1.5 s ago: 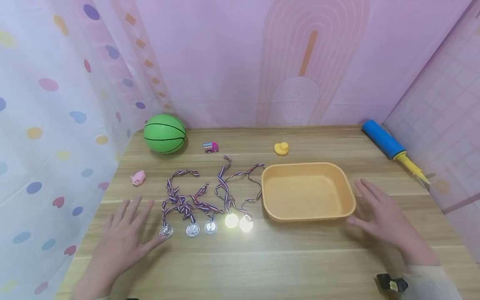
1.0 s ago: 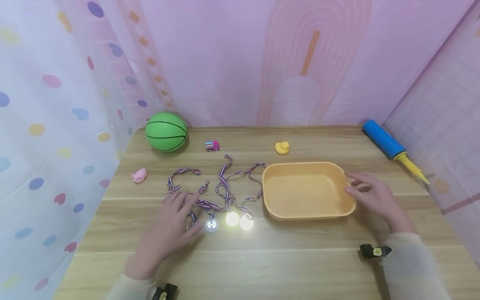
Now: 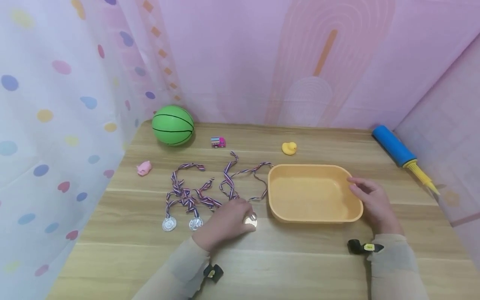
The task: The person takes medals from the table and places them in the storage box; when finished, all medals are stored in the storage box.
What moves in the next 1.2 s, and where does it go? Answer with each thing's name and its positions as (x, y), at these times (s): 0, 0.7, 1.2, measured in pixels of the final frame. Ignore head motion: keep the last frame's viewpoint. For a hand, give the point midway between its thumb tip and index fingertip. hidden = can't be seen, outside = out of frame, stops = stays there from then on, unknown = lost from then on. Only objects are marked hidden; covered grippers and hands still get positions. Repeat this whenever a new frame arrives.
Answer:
bronze medal with striped ribbon: (251, 222) (251, 220) (248, 210)
left hand: (243, 221) (243, 218) (243, 201)

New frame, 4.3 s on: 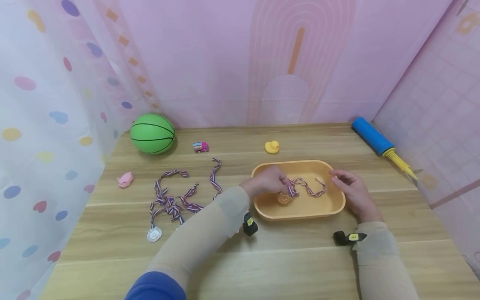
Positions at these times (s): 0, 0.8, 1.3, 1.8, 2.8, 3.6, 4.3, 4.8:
bronze medal with striped ribbon: (283, 198) (279, 204) (284, 209) (278, 210) stops
gold medal with striped ribbon: hidden hidden hidden hidden (223, 221) (224, 217) (235, 206) (234, 203)
left hand: (277, 192) (270, 198) (275, 203) (271, 197) (215, 206) (213, 208) (228, 197) (226, 204)

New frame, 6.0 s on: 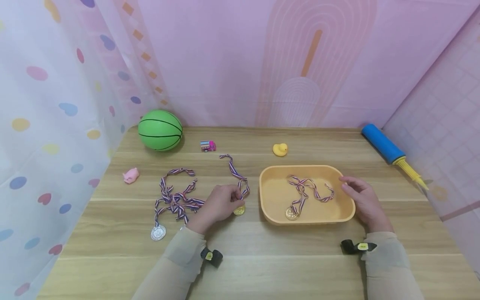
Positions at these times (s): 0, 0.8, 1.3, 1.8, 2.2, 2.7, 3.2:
gold medal with striped ribbon: (239, 210) (240, 207) (241, 203) (245, 193) (247, 187) (235, 168) (241, 159)
orange plastic storage box: (307, 195) (307, 195) (307, 195) (307, 195) (305, 195) (290, 195) (269, 191)
left hand: (232, 201) (232, 199) (232, 194) (234, 185) (235, 178) (223, 160) (227, 152)
right hand: (328, 181) (328, 181) (328, 180) (327, 181) (325, 181) (309, 179) (290, 177)

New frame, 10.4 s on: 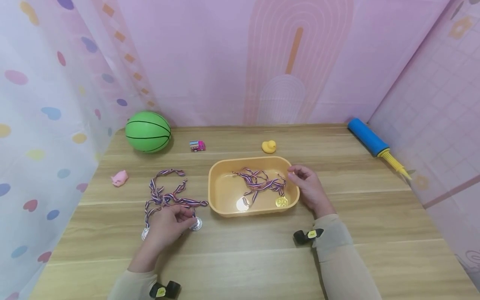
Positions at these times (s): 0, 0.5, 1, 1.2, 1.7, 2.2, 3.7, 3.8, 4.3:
silver medal with striped ribbon: (196, 223) (196, 223) (196, 223) (195, 223) (194, 222) (191, 217) (178, 177) (177, 172) (181, 151)
left hand: (184, 217) (188, 221) (189, 222) (188, 222) (186, 221) (182, 217) (164, 169) (164, 165) (167, 144)

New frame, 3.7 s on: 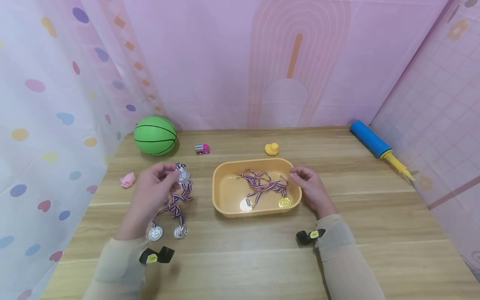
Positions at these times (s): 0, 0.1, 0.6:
silver medal with striped ribbon: (183, 177) (183, 172) (186, 151)
left hand: (170, 170) (170, 166) (173, 146)

